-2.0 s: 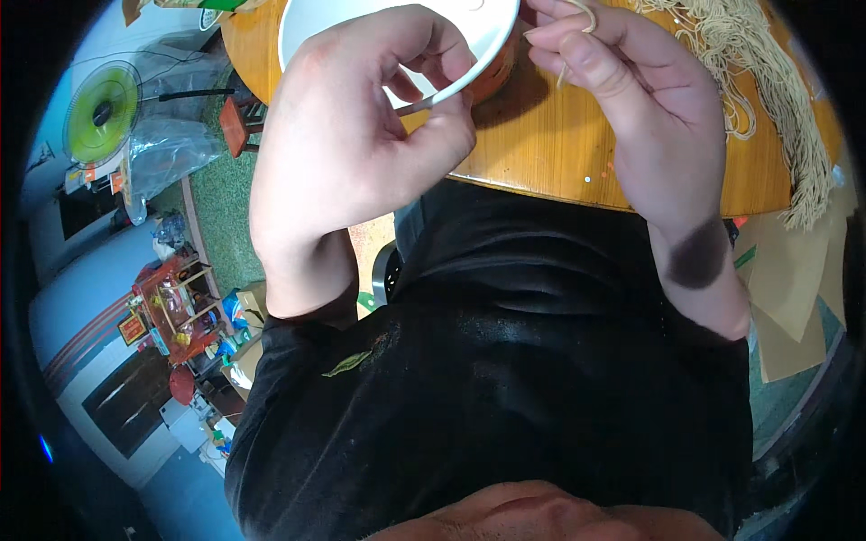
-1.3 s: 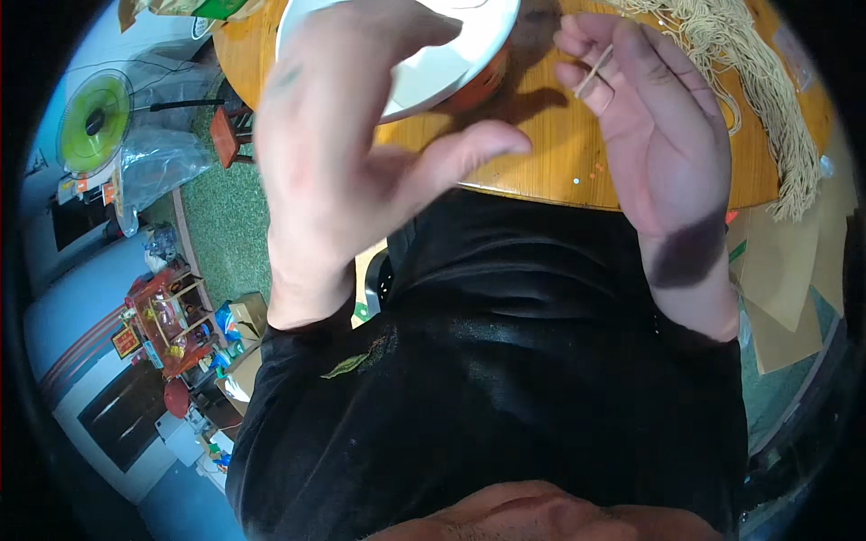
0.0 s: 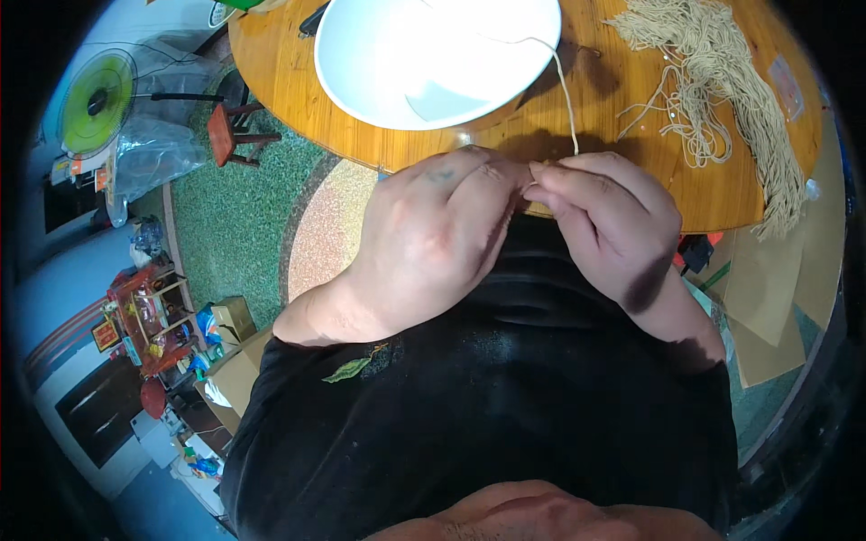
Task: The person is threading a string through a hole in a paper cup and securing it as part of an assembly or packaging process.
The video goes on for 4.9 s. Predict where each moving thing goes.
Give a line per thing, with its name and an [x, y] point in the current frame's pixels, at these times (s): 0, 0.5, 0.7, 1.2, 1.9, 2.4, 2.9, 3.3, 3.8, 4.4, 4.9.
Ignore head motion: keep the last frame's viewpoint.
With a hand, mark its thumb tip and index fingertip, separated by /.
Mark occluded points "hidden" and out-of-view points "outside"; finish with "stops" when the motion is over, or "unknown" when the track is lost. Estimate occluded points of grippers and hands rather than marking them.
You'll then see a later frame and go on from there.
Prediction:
beige string: [566, 95] [568, 85] [562, 76] [559, 75] [564, 50] [537, 57] [522, 69] [527, 61] [543, 59] [536, 81] [529, 77]
left hand: [505, 196]/[519, 178] [412, 124]/[420, 92] [451, 70]/[466, 40] [460, 78]/[477, 59] [491, 106]/[495, 97] [514, 60]/[515, 50] [503, 70]/[493, 69] [509, 87]/[522, 24] [501, 75]/[522, 56] [529, 76]/[538, 80] [519, 107]/[534, 106]
right hand: [538, 193]/[544, 165] [549, 143]/[555, 143] [537, 132]/[542, 132] [529, 128]/[534, 132] [531, 118]/[529, 109] [604, 78]/[616, 56] [541, 81]/[566, 77] [553, 78]/[584, 81] [559, 100]/[585, 80] [565, 75]/[571, 74] [552, 93]/[546, 78]

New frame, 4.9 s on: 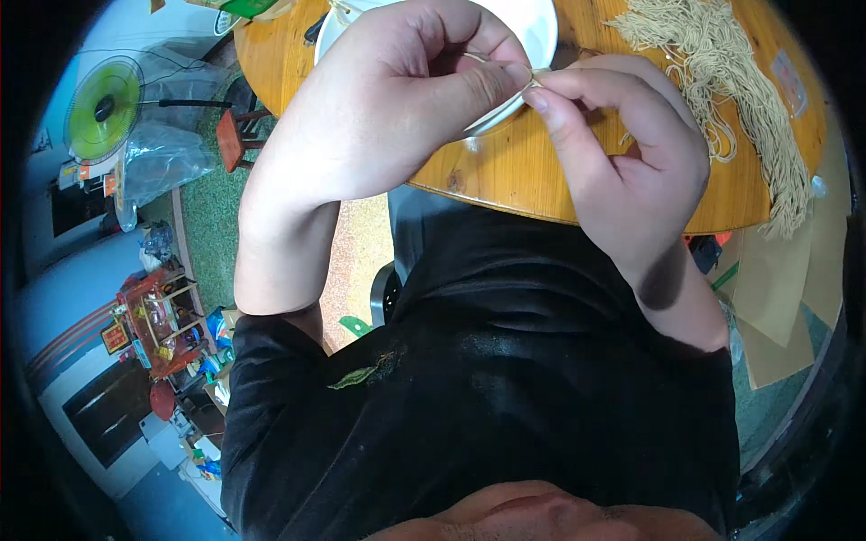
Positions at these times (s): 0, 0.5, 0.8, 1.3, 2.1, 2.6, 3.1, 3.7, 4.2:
orange paper tub with white interior: [437, 57] [444, 48] [439, 43] [447, 30] [454, 64] [481, 72] [480, 69] [500, 72] [483, 64]
beige string: [532, 81] [527, 86] [522, 73] [526, 42] [604, 47] [626, 65] [622, 74] [627, 99] [606, 98]
left hand: [522, 111]/[536, 109] [510, 44]/[481, 51] [485, 41]/[473, 41] [453, 2]/outside [617, 21]/outside [574, 95]/[592, 58] [597, 91]/[610, 82] [621, 85]/[619, 79] [573, 69]/[560, 54]
right hand: [555, 96]/[549, 81] [562, 135]/[563, 134] [543, 116]/[544, 118] [567, 50]/[555, 32] [593, 79]/[579, 72] [640, 103]/[622, 89] [637, 91]/[634, 60] [612, 110]/[630, 98] [624, 131]/[643, 123]

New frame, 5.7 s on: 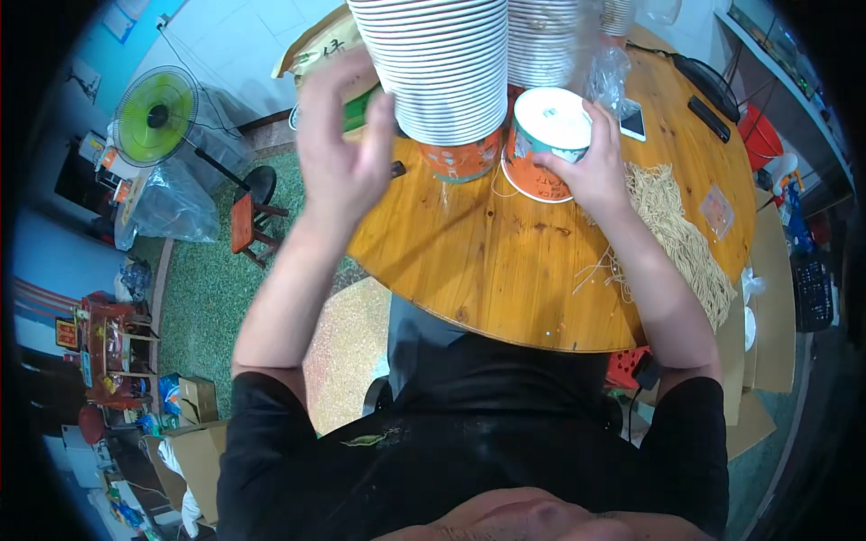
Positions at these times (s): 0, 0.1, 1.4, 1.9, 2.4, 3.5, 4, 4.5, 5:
orange paper tub with white interior: [548, 143] [549, 143] [571, 223] stops
orange paper tub with white interior: hidden hidden hidden [462, 238] [493, 231] stops
beige string: hidden hidden hidden [592, 270] [586, 282] [554, 319] [545, 290] [437, 316] [502, 361]
left hand: [391, 100]/[377, 70] [359, 40]/[346, 7] unknown
right hand: [540, 159]/[592, 101] [540, 159]/[592, 101] [532, 214]/[591, 165] [619, 282]/[621, 274] [602, 278]/[606, 276] [556, 326]/[559, 322] [603, 260]/[604, 259] [626, 216]/[630, 213] [513, 385]/[515, 331]

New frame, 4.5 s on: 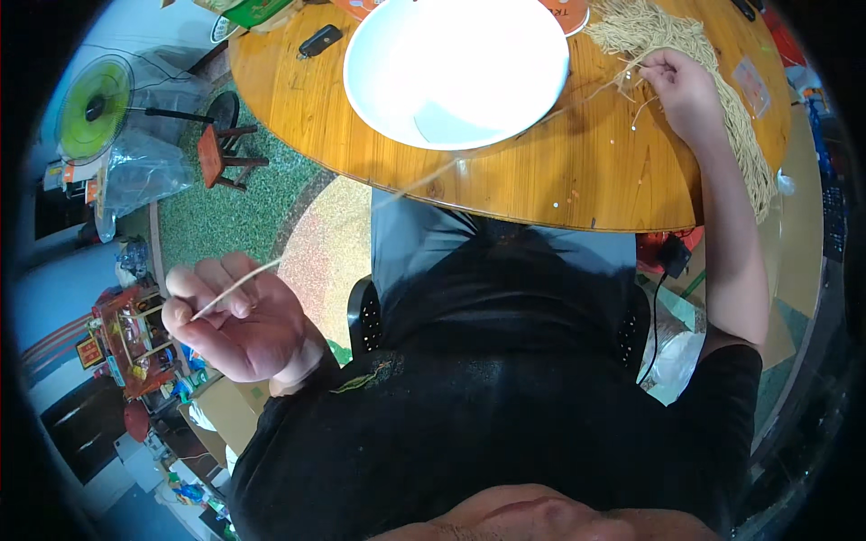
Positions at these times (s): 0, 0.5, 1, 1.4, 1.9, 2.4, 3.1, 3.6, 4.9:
orange paper tub with white interior: [456, 69] [456, 69] [456, 69] [440, 74] [445, 89] [435, 85] [449, 95] [460, 89] [482, 89]
beige string: [386, 203] [486, 266] [560, 230] [614, 132] [559, 132] [546, 112] [553, 132] [560, 130] [541, 151]
left hand: [177, 336]/[198, 317] [475, 297]/[483, 274] [542, 238]/[538, 178] [478, 140]/[472, 113] [455, 161]/[448, 131] [426, 146]/[424, 122] [453, 181]/[460, 151] [498, 161]/[494, 130] [506, 111]/[523, 82]
right hand: [647, 67]/[651, 65] [506, 307]/[503, 215] [569, 240]/[561, 228] [640, 131]/[614, 120] [584, 116]/[558, 107] [584, 106]/[555, 91] [584, 118]/[563, 106] [587, 116]/[567, 105] [549, 165]/[541, 169]

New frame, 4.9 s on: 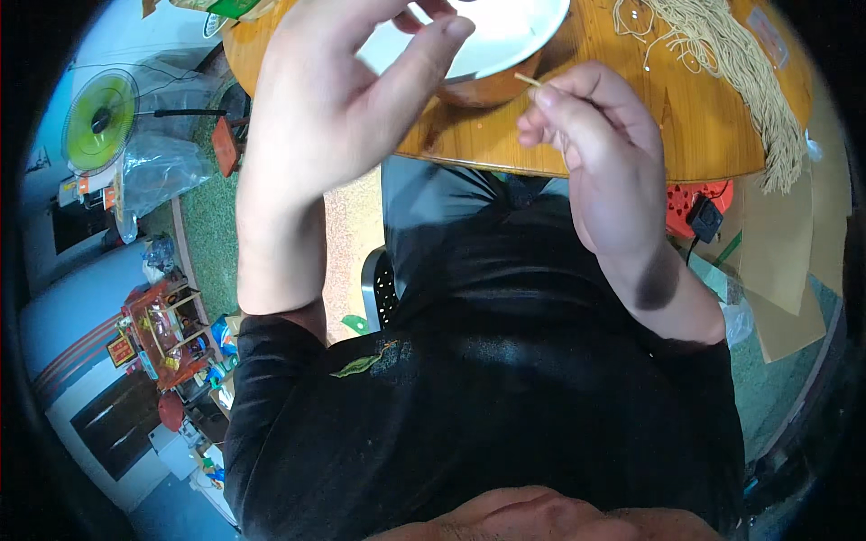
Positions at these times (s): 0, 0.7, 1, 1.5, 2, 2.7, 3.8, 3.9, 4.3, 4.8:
orange paper tub with white interior: [453, 22] [456, 31] [446, 23] outside [441, 7] [449, 4] outside outside outside outside
beige string: [534, 83] [528, 73] [519, 64] [516, 57] [514, 84] [529, 57] [521, 26] [523, 26] [494, 21] [524, 50]
left hand: [471, 30]/outside [483, 55]/[524, 37] [497, 65]/[529, 56] [481, 26]/[494, 19] [489, 49]/[499, 34] [496, 64]/[498, 30] [505, 67]/[503, 12] [509, 72]/[503, 17] [517, 59]/outside [518, 91]/outside
right hand: [545, 97]/[537, 103] [527, 85]/[518, 89] [528, 78]/[517, 84] [519, 80]/[517, 84] [519, 112]/[518, 111] [567, 44]/[558, 12] [558, 26]/outside [554, 33]/[545, 1] [546, 3]/outside [530, 92]/[538, 71]

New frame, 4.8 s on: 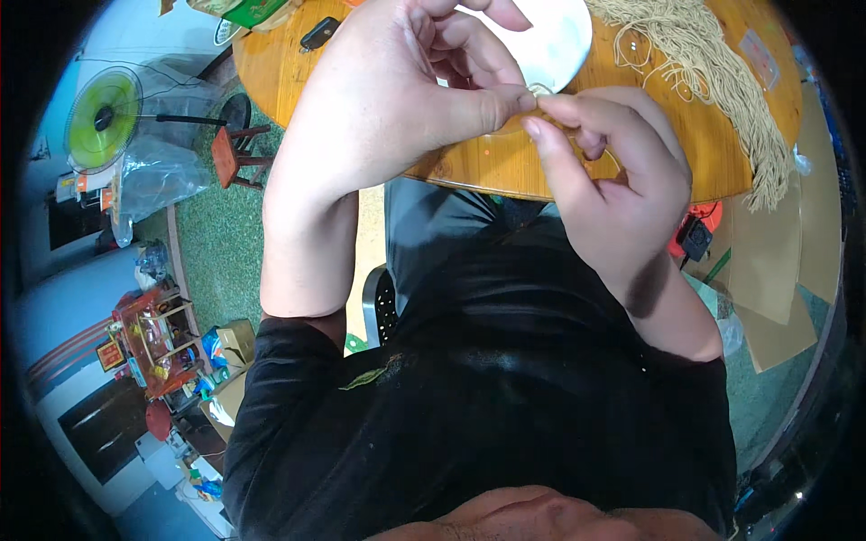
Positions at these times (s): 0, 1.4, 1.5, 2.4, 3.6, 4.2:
orange paper tub with white interior: [476, 38] [471, 48] [471, 48] [471, 48] [463, 60] [467, 54]
beige string: [541, 95] [544, 120] [544, 119] [536, 106] [516, 90] [525, 113]
left hand: [536, 135]/[537, 39] [524, 118]/[537, 100] [520, 114]/[536, 98] [485, 102]/[497, 93] [545, 143]/[536, 103] [570, 131]/[575, 91]
right hand: [540, 129]/[550, 112] [561, 112]/[540, 108] [555, 114]/[540, 104] [567, 91]/[563, 80] [537, 63]/[548, 52] [528, 139]/[523, 137]

